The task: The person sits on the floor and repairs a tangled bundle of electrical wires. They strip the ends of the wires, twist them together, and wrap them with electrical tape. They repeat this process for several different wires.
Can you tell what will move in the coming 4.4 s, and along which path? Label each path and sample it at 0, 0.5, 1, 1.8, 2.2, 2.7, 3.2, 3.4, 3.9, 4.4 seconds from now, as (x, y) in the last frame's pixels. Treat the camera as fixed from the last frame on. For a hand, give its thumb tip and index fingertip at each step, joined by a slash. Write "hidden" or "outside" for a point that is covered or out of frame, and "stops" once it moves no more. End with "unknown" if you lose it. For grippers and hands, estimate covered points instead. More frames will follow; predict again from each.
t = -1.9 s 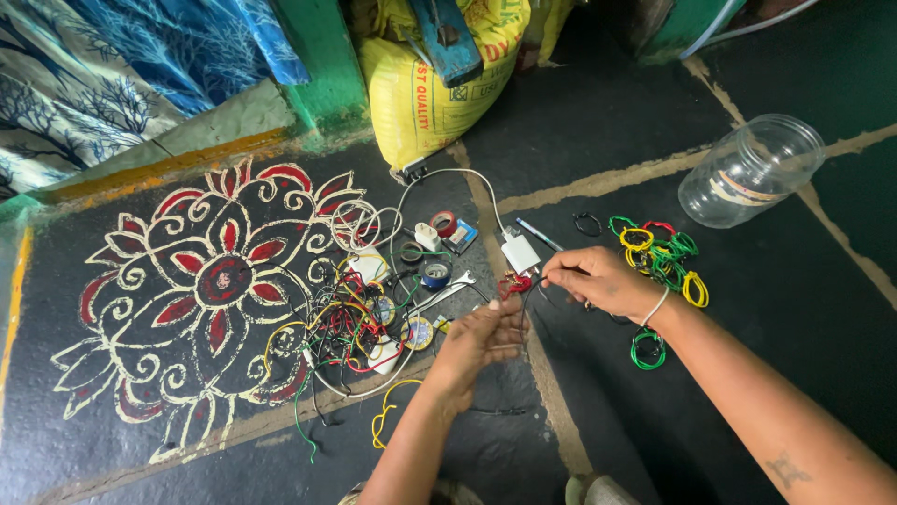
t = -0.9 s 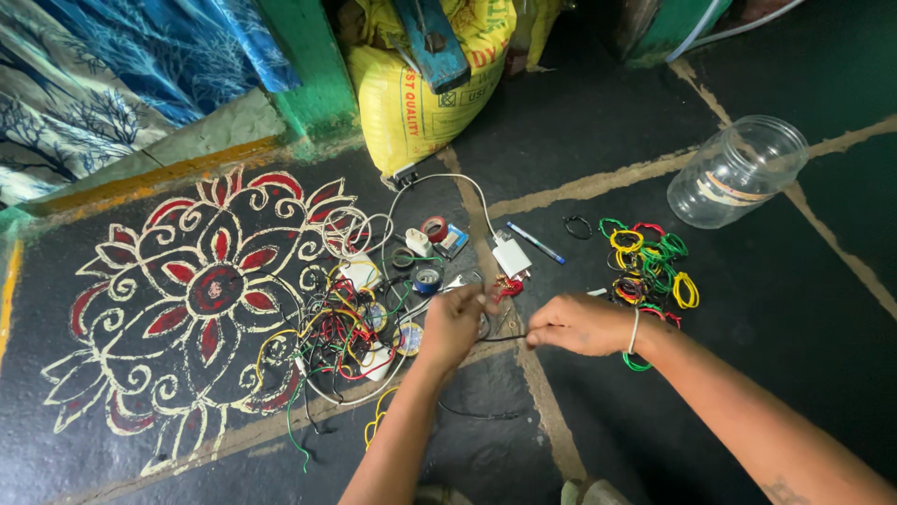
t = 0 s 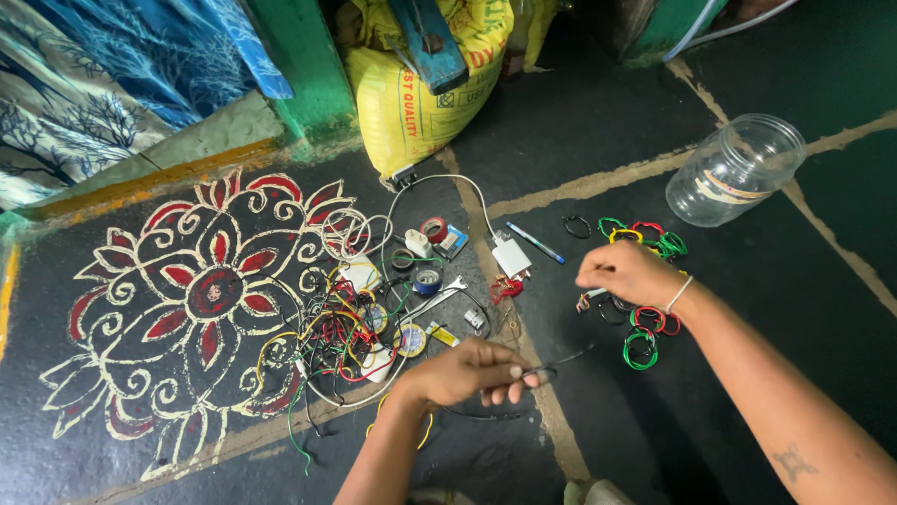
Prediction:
black wire: (544, 369) (514, 324) (509, 310) (510, 321) (528, 329) (525, 328) (522, 322) (523, 324) (540, 320) (494, 338)
left hand: (520, 374)/(533, 385) (496, 321)/(511, 331) (489, 312)/(506, 314) (506, 314)/(515, 318) (514, 325)/(532, 333) (514, 320)/(514, 307) (518, 312)/(530, 305) (516, 316)/(528, 299) (524, 320)/(528, 310) (481, 335)/(481, 323)
right hand: (584, 281)/(586, 284) (543, 291)/(529, 285) (553, 271)/(557, 275) (514, 315)/(520, 308) (527, 308)/(527, 310) (540, 304)/(538, 313) (531, 322)/(537, 321) (525, 321)/(532, 301) (528, 295)/(544, 304) (524, 334)/(512, 315)

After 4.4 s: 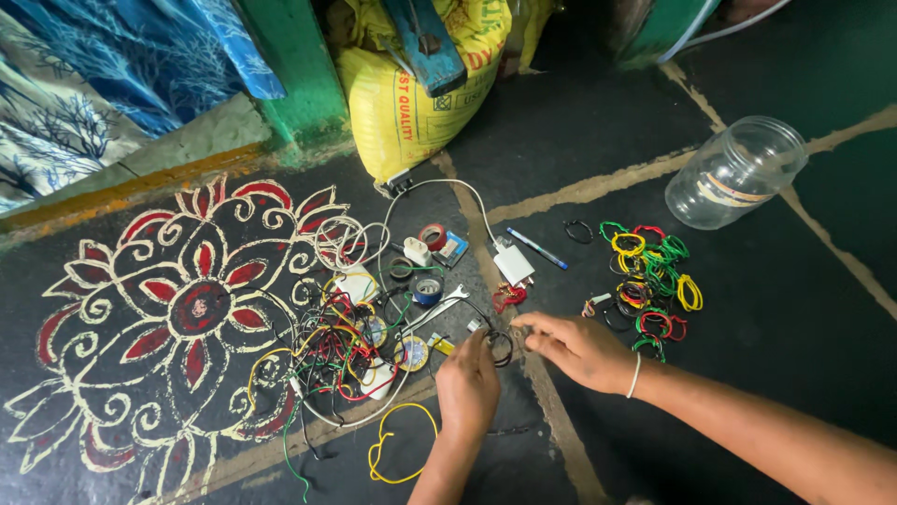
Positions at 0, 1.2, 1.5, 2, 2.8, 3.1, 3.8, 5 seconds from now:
black wire: (498, 348) (476, 339) (471, 341) (458, 333) (467, 332) (470, 337) (473, 337) (463, 333)
left hand: (484, 345)/(484, 332) (467, 333)/(466, 323) (462, 333)/(462, 323) (444, 322)/(442, 306) (457, 331)/(455, 319) (462, 337)/(462, 327) (422, 323)/(456, 330) (472, 337)/(475, 343)
right hand: (530, 344)/(516, 324) (488, 335)/(480, 318) (479, 335)/(468, 316) (458, 315)/(460, 310) (468, 333)/(468, 313) (470, 340)/(472, 323) (483, 326)/(483, 324) (474, 326)/(475, 319)

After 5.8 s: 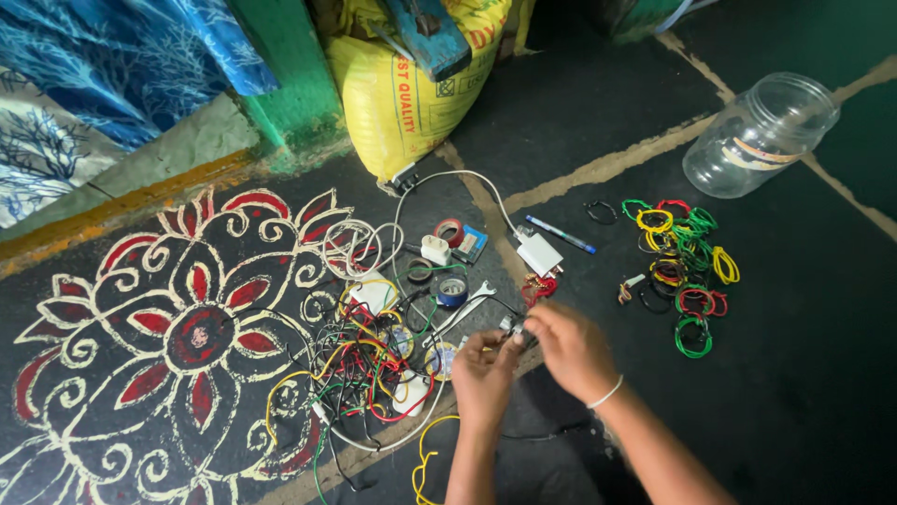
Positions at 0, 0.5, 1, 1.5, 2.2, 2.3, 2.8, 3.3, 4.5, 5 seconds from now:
black wire: (517, 334) (534, 344) (509, 344) (505, 333) (492, 330) (494, 331) (513, 340) (479, 328) (504, 320) (497, 325)
left hand: (517, 337)/(509, 338) (529, 354)/(537, 363) (500, 341)/(499, 335) (509, 340)/(501, 320) (479, 326)/(481, 321) (480, 328)/(487, 322) (504, 334)/(502, 323) (461, 329)/(471, 329) (488, 330)/(498, 323) (485, 329)/(499, 336)
right hand: (529, 320)/(531, 318) (531, 333)/(526, 335) (517, 335)/(526, 338) (516, 332)/(528, 339) (513, 334)/(506, 326) (509, 335)/(507, 326) (520, 321)/(517, 319) (499, 348)/(495, 336) (516, 314)/(511, 324) (505, 317)/(507, 340)

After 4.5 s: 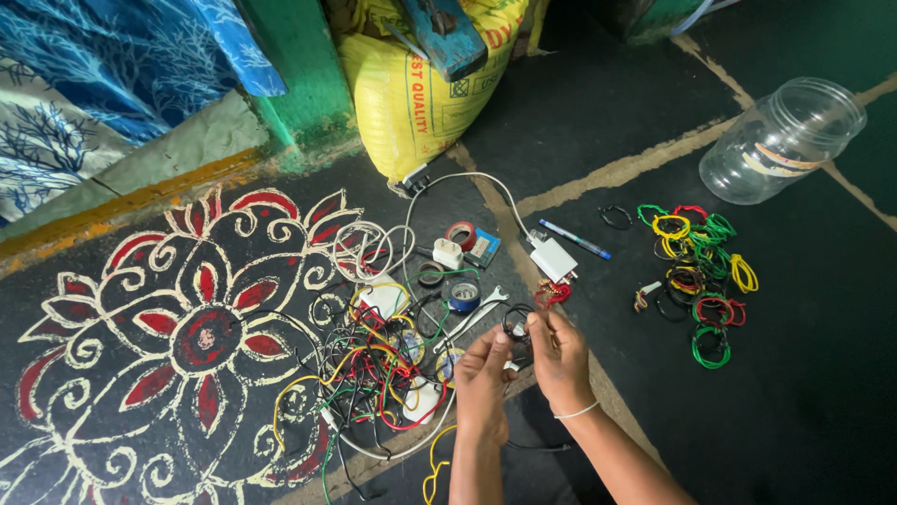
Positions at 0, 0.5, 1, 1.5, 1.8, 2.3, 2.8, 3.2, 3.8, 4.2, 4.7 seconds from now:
black wire: (519, 324) (512, 330) (508, 330) (510, 331) (512, 332) (528, 336) (514, 337) (515, 334) (516, 334) (576, 313) (739, 283)
left hand: (503, 334)/(512, 327) (500, 333)/(514, 341) (493, 334)/(513, 329) (494, 333)/(507, 331) (500, 336)/(507, 327) (520, 349)/(521, 335) (506, 339)/(501, 342) (506, 338)/(515, 339) (507, 342)/(502, 346) (482, 334)/(475, 321) (423, 338)/(423, 329)
right hand: (532, 319)/(526, 329) (520, 321)/(521, 345) (518, 323)/(512, 337) (541, 316)/(529, 327) (528, 331)/(526, 330) (532, 325)/(536, 336) (532, 324)/(525, 321) (537, 321)/(521, 326) (534, 326)/(525, 322) (577, 314)/(577, 310) (554, 358)/(548, 348)

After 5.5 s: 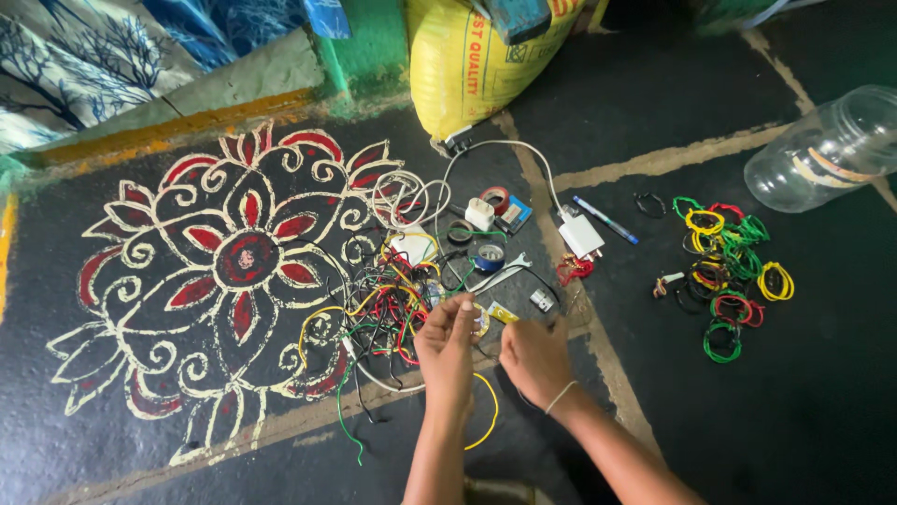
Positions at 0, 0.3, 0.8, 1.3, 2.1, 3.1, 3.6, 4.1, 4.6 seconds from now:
short black wire: (507, 354) (498, 359) (537, 312) (611, 283) (596, 273) (629, 297) (652, 296) (648, 291) (666, 297)
left hand: (468, 303)/(473, 297) (472, 297)/(477, 291) (495, 298)/(501, 293) (586, 312)/(598, 305) (575, 299)/(575, 292) (615, 289)/(614, 294) (636, 303)/(629, 299) (643, 296)/(640, 293) (644, 294)/(647, 300)
right hand: (503, 343)/(506, 345) (501, 363)/(502, 353) (545, 312)/(549, 307) (636, 263)/(639, 253) (629, 243)/(630, 239) (643, 305)/(642, 301) (658, 278)/(654, 280) (652, 281)/(646, 291) (664, 296)/(660, 297)

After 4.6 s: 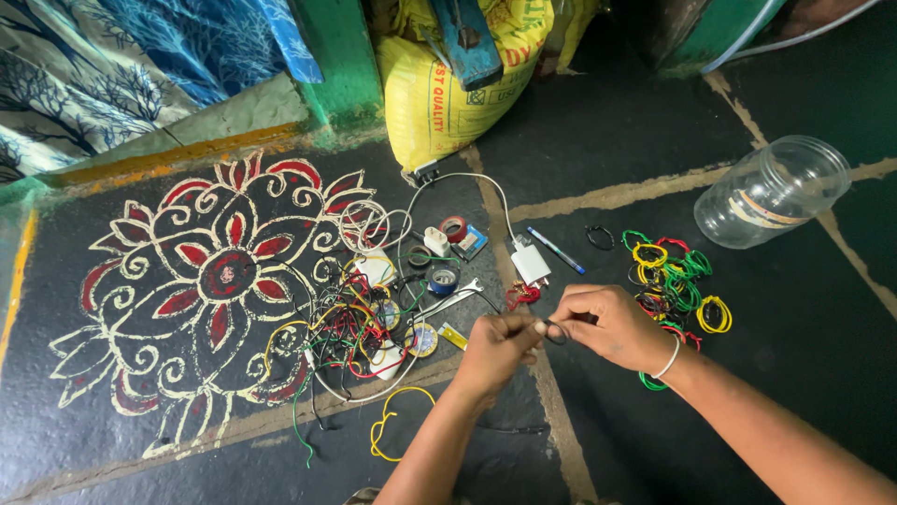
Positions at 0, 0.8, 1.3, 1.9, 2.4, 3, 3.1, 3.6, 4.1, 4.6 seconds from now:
short black wire: (555, 331) (550, 327) (562, 339) (577, 343) (555, 326) (568, 342) (571, 344) (567, 339) (576, 349) (573, 344)
left hand: (544, 326)/(551, 332) (538, 328)/(538, 335) (553, 339)/(554, 335) (570, 349)/(575, 341) (549, 327)/(544, 322) (558, 341)/(565, 347) (564, 346)/(565, 353) (562, 342)/(552, 341) (572, 357)/(575, 352) (569, 350)/(560, 345)
right hand: (553, 330)/(551, 331) (566, 328)/(559, 318) (563, 337)/(570, 334) (572, 322)/(575, 346) (561, 323)/(558, 318) (568, 324)/(563, 333) (569, 331)/(565, 340) (575, 334)/(578, 338) (580, 338)/(582, 341) (578, 335)/(574, 342)

